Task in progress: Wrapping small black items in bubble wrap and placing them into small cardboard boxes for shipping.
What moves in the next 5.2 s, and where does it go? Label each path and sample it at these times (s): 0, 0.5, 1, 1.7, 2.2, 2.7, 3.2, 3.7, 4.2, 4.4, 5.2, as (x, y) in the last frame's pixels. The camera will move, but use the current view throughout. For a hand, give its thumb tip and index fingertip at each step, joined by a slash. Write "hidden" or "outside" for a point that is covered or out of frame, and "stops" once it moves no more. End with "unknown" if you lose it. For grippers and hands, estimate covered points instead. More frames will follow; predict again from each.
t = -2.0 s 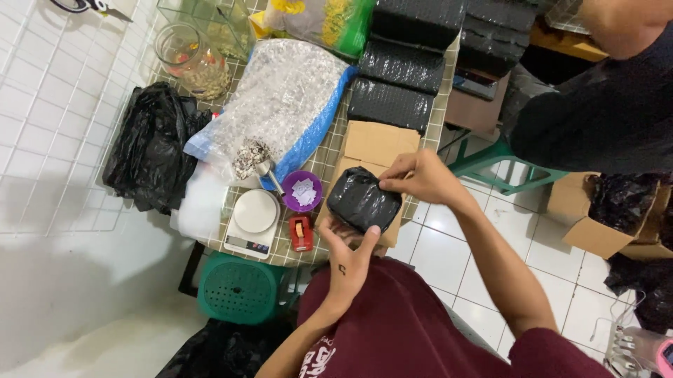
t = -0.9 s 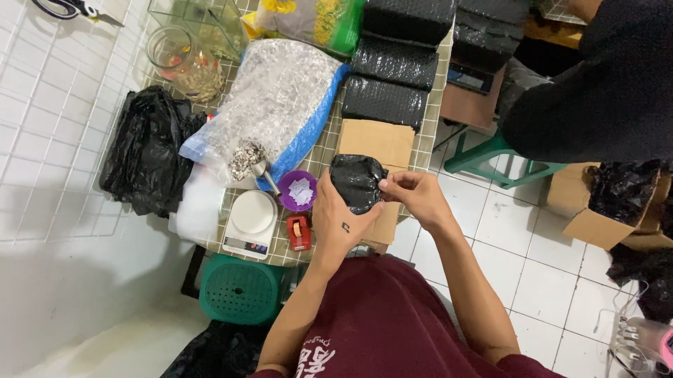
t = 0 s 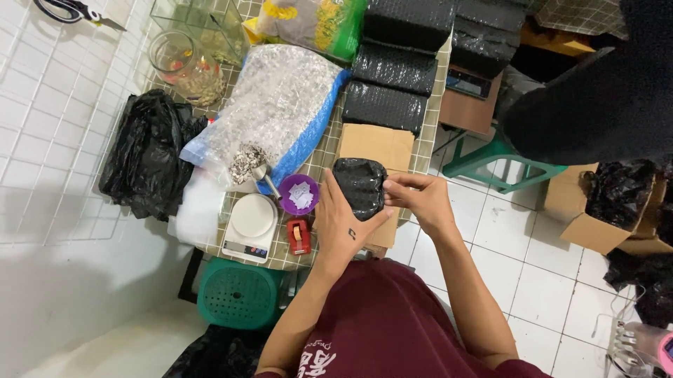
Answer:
small black plastic-wrapped package: (360, 188) (364, 181) (369, 183) (372, 188) (373, 186) (369, 184) (373, 176) (378, 172) stops
left hand: (395, 213)/(326, 167) (391, 198)/(333, 165) (396, 200)/(339, 167) (396, 205)/(385, 175) (398, 202)/(384, 177) (398, 204)/(376, 175) (391, 200)/(384, 174) (392, 192)/(395, 167) (390, 190)/(396, 166) (388, 190)/(395, 166) (387, 189)/(387, 158)
right hand: (383, 185)/(387, 179) (383, 177)/(387, 175) (391, 173)/(392, 165) (396, 176)/(398, 173) (406, 178)/(400, 164) (394, 179)/(389, 169) (389, 189)/(393, 180) (396, 175)/(398, 171) (396, 175)/(400, 172) (400, 175)/(401, 172) (395, 173)/(397, 164)

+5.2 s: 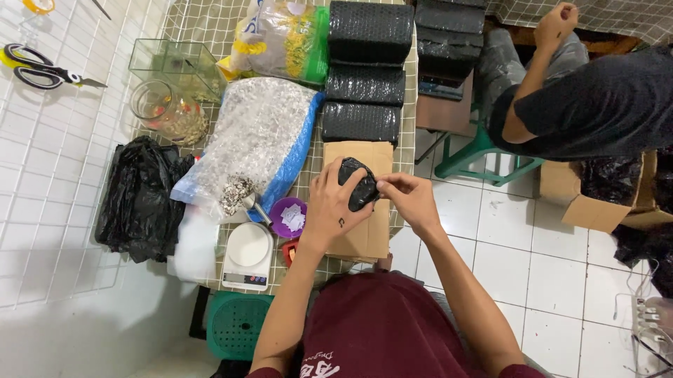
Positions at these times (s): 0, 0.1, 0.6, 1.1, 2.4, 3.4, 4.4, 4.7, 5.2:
left hand: (370, 202)/(365, 172) (372, 203)/(366, 172) (363, 188)/(349, 158) (374, 195)/(341, 163) (370, 205)/(344, 161) (372, 207)/(357, 168) (368, 209)/(364, 173) (370, 209)/(363, 171) (372, 207)/(362, 164)
right hand: (376, 185)/(377, 177) (373, 180)/(376, 174) (374, 180)/(376, 172) (374, 183)/(377, 174) (376, 197)/(377, 198) (378, 190)/(377, 195) (366, 177)/(368, 173) (369, 176)/(369, 172) (372, 188)/(375, 167)

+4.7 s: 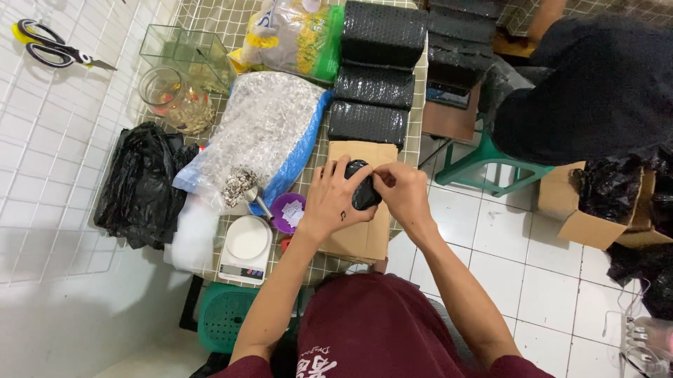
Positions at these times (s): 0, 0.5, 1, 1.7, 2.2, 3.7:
small black plastic-wrapped package: (362, 185) (362, 187) (351, 192) (349, 199) stops
left hand: (374, 209)/(370, 171) (376, 208)/(369, 164) (384, 195)/(314, 157) (375, 205)/(348, 173) stops

